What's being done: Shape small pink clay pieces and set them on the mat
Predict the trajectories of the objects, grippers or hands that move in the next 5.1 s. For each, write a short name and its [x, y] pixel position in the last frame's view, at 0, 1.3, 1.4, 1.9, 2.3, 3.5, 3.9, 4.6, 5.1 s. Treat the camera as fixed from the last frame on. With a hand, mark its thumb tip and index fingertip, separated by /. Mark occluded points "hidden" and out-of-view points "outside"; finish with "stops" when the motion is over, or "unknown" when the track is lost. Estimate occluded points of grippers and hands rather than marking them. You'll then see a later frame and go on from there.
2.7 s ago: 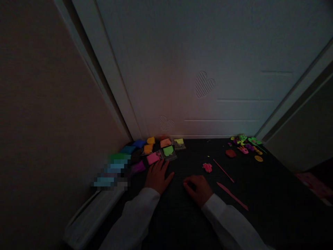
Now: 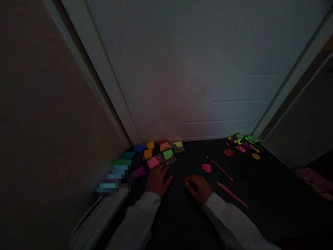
left hand: [171, 177]/[169, 167] [171, 177]/[169, 167] [171, 177]/[169, 167] [171, 177]/[169, 167] [171, 177]/[169, 167] [171, 177]/[169, 167] [171, 177]/[169, 167] [172, 182]/[168, 168] [175, 205]/[179, 186]
right hand: [188, 185]/[185, 182] [188, 185]/[185, 183] [188, 185]/[185, 183] [188, 185]/[185, 183] [188, 185]/[186, 183] [184, 190]/[184, 189] [187, 190]/[183, 189] [188, 188]/[185, 186] [189, 182]/[188, 180]

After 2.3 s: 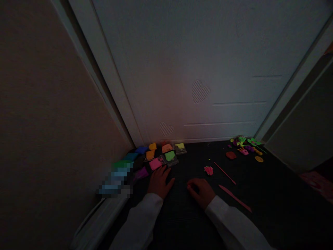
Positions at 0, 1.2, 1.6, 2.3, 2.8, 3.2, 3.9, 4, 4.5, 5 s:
small pink clay piece: [188, 186] [185, 191] [188, 191] [188, 188] [191, 183] [186, 171] [189, 170] [195, 167] [196, 167] [194, 169]
left hand: [173, 180]/[171, 169] [173, 179]/[171, 169] [174, 180]/[171, 169] [175, 184]/[170, 170] [177, 208]/[181, 189] [170, 193]/[167, 178] [173, 201]/[168, 183] [183, 190]/[179, 175] [195, 188]/[194, 173] [177, 215]/[174, 192]
right hand: [190, 188]/[188, 186] [186, 194]/[186, 192] [190, 193]/[186, 192] [190, 191]/[187, 189] [192, 185]/[191, 183] [186, 172]/[186, 171] [189, 170]/[190, 170] [194, 167]/[194, 166] [196, 165]/[197, 164] [194, 170]/[194, 168]

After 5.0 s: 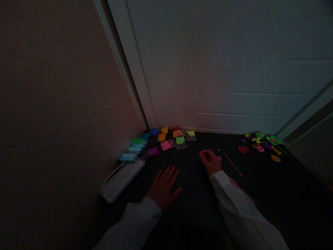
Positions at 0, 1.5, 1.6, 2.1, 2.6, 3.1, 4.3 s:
small pink clay piece: [201, 155] [196, 155] [196, 155] [198, 155] [196, 155] [196, 157] [191, 167]
left hand: [180, 190]/[179, 170] [179, 148]/[180, 156] [179, 149]/[180, 154] [196, 169]/[195, 155] [193, 180]/[193, 165] [184, 172]/[181, 157] [180, 176]/[177, 161]
right hand: [200, 155]/[201, 154] [197, 156]/[196, 155] [197, 156]/[196, 155] [198, 155]/[198, 152] [197, 156]/[195, 154] [196, 158]/[194, 155] [192, 167]/[190, 166]

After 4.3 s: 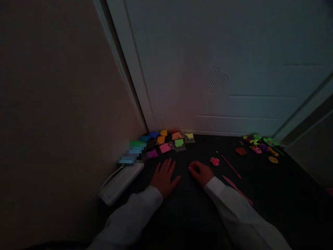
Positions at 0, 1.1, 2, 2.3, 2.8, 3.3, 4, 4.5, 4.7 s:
small pink clay piece: [190, 168] [198, 159] [197, 161] [194, 164] [189, 171] stops
left hand: [179, 178]/[176, 163] [201, 163]/[201, 153] [182, 172]/[180, 157] [180, 171]/[177, 157] [172, 173]/[174, 170] [178, 149]/[177, 157] [179, 151]/[180, 158] stops
right hand: [191, 169]/[189, 168] [198, 160]/[198, 159] [198, 161]/[197, 160] [194, 165]/[193, 164] [191, 172]/[189, 171] [191, 173]/[189, 172] [191, 181]/[188, 169] [190, 180]/[187, 169] [190, 175]/[187, 171]

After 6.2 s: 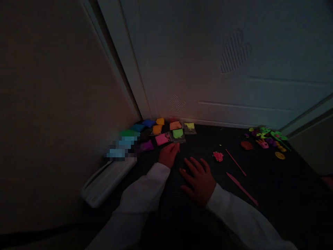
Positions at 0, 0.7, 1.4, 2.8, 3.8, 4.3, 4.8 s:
small pink clay piece: [181, 169] [180, 171] [185, 162] [188, 160] [190, 159] [185, 160] hidden
right hand: [184, 186]/[182, 168] [185, 186]/[184, 167] [186, 181]/[185, 164] [187, 180]/[187, 161] [188, 175]/[190, 158] [188, 171]/[184, 160] [189, 165]/[185, 159]

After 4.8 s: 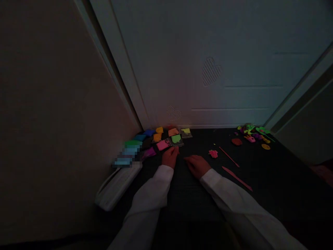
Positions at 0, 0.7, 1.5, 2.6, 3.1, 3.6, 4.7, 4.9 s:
right hand: [188, 163]/[184, 159] [187, 167]/[182, 163] [188, 166]/[184, 162] [184, 160]/[191, 162] stops

